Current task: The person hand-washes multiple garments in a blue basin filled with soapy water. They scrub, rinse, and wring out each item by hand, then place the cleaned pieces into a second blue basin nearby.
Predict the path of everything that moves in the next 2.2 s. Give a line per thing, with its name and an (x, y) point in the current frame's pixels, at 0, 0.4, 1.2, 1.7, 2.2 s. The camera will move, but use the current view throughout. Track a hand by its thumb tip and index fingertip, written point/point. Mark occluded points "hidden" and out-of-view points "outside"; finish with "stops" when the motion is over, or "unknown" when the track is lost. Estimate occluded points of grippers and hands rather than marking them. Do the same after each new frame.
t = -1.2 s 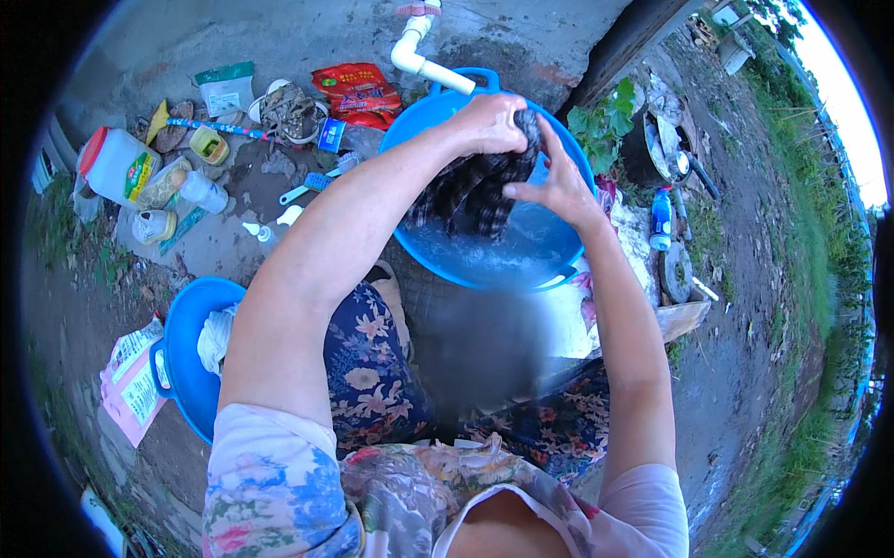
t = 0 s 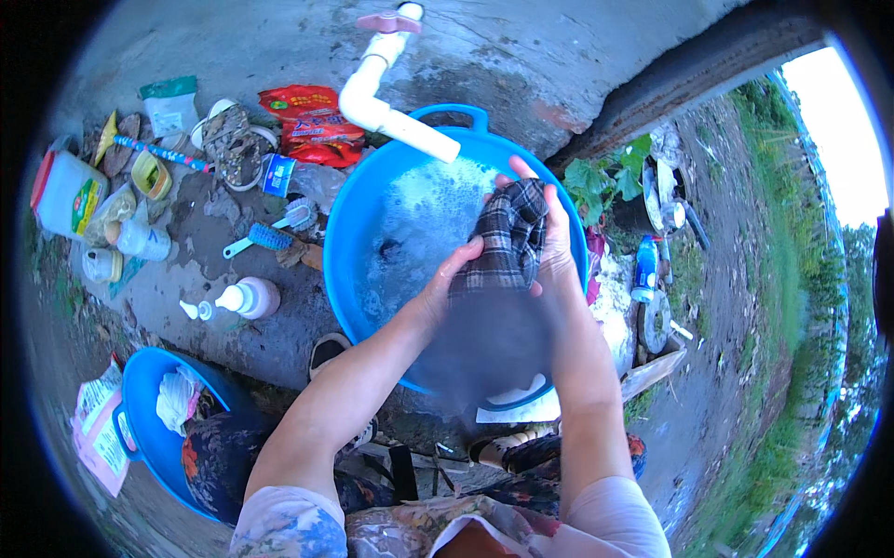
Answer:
dark plaid garment: (506, 240) (522, 267) (534, 236) (505, 314) (556, 277)
left hand: (475, 234)/(520, 241) (553, 286)/(535, 247) (537, 210)/(555, 201) (454, 321)/(519, 340) (425, 275)/(458, 285)
right hand: (553, 185)/(514, 163) (499, 230)/(517, 211) (601, 281)/(544, 236) (559, 262)/(518, 250) (578, 276)/(610, 241)

